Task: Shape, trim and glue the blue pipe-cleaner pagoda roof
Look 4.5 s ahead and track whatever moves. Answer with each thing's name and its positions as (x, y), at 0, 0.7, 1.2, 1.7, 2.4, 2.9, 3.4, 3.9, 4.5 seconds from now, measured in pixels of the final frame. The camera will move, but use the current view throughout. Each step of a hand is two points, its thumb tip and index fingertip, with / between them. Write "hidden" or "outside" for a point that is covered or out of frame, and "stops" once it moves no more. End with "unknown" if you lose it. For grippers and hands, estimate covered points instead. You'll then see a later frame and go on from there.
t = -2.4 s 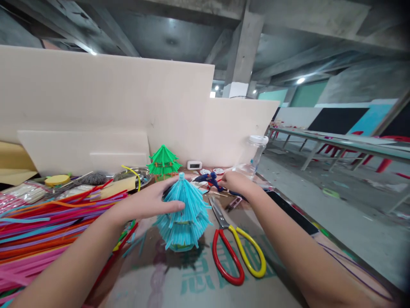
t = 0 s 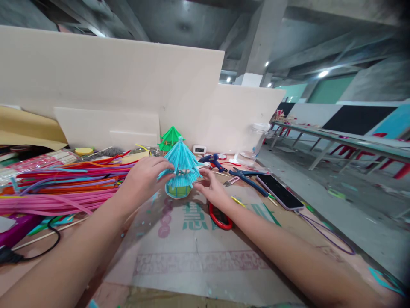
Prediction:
blue pipe-cleaner pagoda: (180, 170) (187, 171) (188, 170) (182, 172) (172, 169) (177, 175) (180, 177) (180, 178) (175, 169)
scissors with red and yellow handles: (222, 212) (222, 212) (222, 212) (231, 195) (216, 169) (222, 169) stops
left hand: (174, 175)/(174, 171) (164, 158)/(165, 155) (190, 148)/(194, 147) (188, 149)/(188, 147) (161, 135)/(169, 135) (167, 130)/(175, 133) (172, 134)/(180, 137) (172, 134)/(181, 136) (168, 132)/(177, 133)
right hand: (195, 185)/(198, 172) (199, 186)/(199, 190) (220, 196)/(222, 189) (231, 196)/(227, 188) (205, 173)/(209, 161) (210, 178)/(215, 160) stops

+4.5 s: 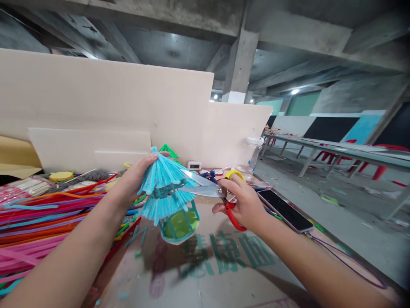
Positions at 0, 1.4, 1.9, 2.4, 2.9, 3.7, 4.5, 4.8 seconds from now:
blue pipe-cleaner pagoda: (168, 198) (177, 207) (175, 198) (177, 194) (176, 194) (174, 192) (162, 197) (163, 199)
scissors with red and yellow handles: (223, 193) (221, 196) (223, 191) (218, 195) (218, 196) (219, 197) (220, 195) (214, 198)
left hand: (159, 154)/(169, 154) (170, 158)/(179, 157) (167, 155)/(174, 155) (175, 155)/(176, 160) (175, 155)/(177, 160) (173, 154)/(174, 161) (173, 163)/(172, 166) (171, 163)/(170, 166)
right hand: (212, 207)/(215, 185) (211, 207)/(214, 189) (211, 205)/(216, 184) (210, 204)/(214, 186) (209, 205)/(213, 187) (210, 209)/(212, 190) (209, 208)/(212, 185) (206, 215)/(209, 191)

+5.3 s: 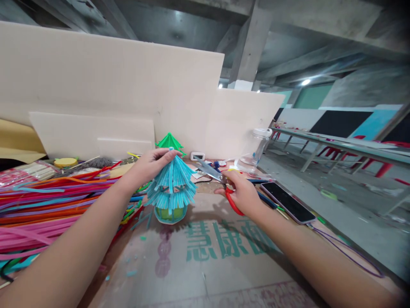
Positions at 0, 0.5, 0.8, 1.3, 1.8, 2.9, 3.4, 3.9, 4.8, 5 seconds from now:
blue pipe-cleaner pagoda: (171, 187) (175, 188) (187, 193) (188, 194) (188, 195) (190, 196) (182, 189) (176, 182) (175, 186) (175, 191)
scissors with red and yellow handles: (225, 183) (221, 202) (222, 204) (223, 208) (223, 208) (223, 208) (223, 208) (225, 201) (228, 185) (225, 190)
left hand: (178, 152)/(181, 156) (184, 152)/(185, 157) (194, 156)/(195, 158) (197, 159)/(199, 159) (196, 159)/(197, 159) (198, 158)/(198, 162) (187, 149)/(189, 153) (173, 136)/(177, 141) (175, 140)/(178, 144) (181, 145)/(182, 151)
right hand: (216, 188)/(220, 174) (217, 197)/(213, 190) (211, 200)/(209, 192) (219, 197)/(209, 194) (215, 199)/(212, 196) (215, 198)/(212, 194) (221, 187)/(218, 185) unknown

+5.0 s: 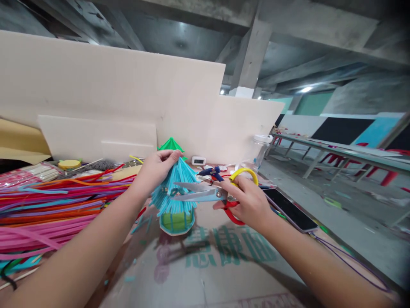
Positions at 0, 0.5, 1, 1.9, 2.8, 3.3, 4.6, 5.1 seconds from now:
blue pipe-cleaner pagoda: (176, 195) (178, 195) (183, 202) (182, 203) (176, 187) (178, 191) (190, 203) (190, 202)
scissors with red and yellow handles: (225, 195) (223, 196) (227, 192) (227, 193) (229, 187) (232, 182) (224, 213) (224, 213)
left hand: (183, 150)/(183, 155) (181, 154)/(182, 157) (184, 151)/(184, 155) (183, 151)/(184, 154) (180, 152)/(180, 154) (178, 148)/(179, 151) (201, 162)/(198, 165) (200, 162)/(196, 166)
right hand: (215, 206)/(221, 188) (215, 204)/(219, 187) (217, 200)/(221, 182) (217, 201)/(221, 184) (218, 196)/(224, 179) (221, 189)/(224, 175) (213, 203)/(210, 198) (216, 199)/(211, 195)

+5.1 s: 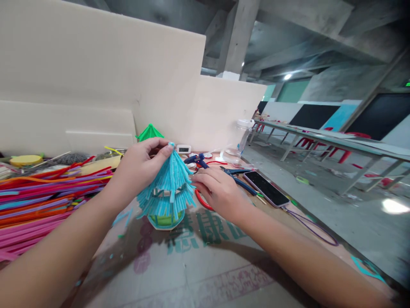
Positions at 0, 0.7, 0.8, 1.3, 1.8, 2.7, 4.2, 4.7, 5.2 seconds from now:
blue pipe-cleaner pagoda: (167, 191) (166, 190) (168, 190) (168, 186) (154, 172) (151, 179) (148, 177) (149, 180) (158, 188)
scissors with red and yellow handles: (202, 198) (202, 198) (202, 198) (202, 198) (204, 190) (210, 171) (211, 171) (201, 185) (202, 183)
left hand: (176, 146)/(174, 152) (175, 147)/(175, 151) (174, 146)/(173, 150) (170, 144)/(168, 147) (141, 123)/(142, 128) (141, 125)/(142, 132) (145, 131)/(144, 136) (150, 136)/(151, 142) (158, 138)/(158, 146)
right hand: (196, 185)/(191, 182) (200, 184)/(190, 185) (197, 187)/(190, 182) (197, 184)/(192, 182) (212, 195)/(198, 181) (201, 183)/(207, 163) (200, 180)/(205, 162) (193, 196)/(195, 174) (194, 194)/(196, 175)

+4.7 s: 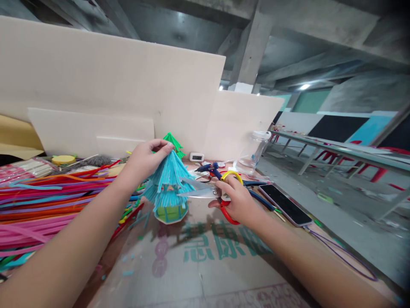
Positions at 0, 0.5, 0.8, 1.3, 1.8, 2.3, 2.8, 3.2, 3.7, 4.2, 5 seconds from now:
blue pipe-cleaner pagoda: (170, 187) (179, 195) (180, 195) (179, 195) (179, 196) (179, 195) (173, 184) (171, 183) (177, 189) (177, 191) (172, 186)
scissors with red and yellow handles: (219, 195) (220, 193) (221, 194) (222, 193) (222, 194) (221, 193) (224, 186) (222, 188) (223, 189) (222, 190) (222, 193)
left hand: (175, 146)/(173, 151) (182, 148)/(180, 155) (182, 149)/(180, 155) (182, 148)/(180, 155) (183, 148)/(180, 155) (182, 148)/(179, 155) (177, 149)/(172, 153) (172, 143)/(167, 149) (177, 143)/(171, 150) (177, 143)/(173, 151) (180, 149)/(176, 154)
right hand: (210, 205)/(212, 183) (211, 203)/(213, 184) (211, 203)/(215, 186) (212, 201)/(217, 185) (211, 201)/(217, 185) (212, 204)/(215, 185) (212, 195)/(217, 176) (210, 200)/(215, 181) (211, 199)/(216, 181) (211, 201)/(215, 183) (219, 195)/(215, 181)

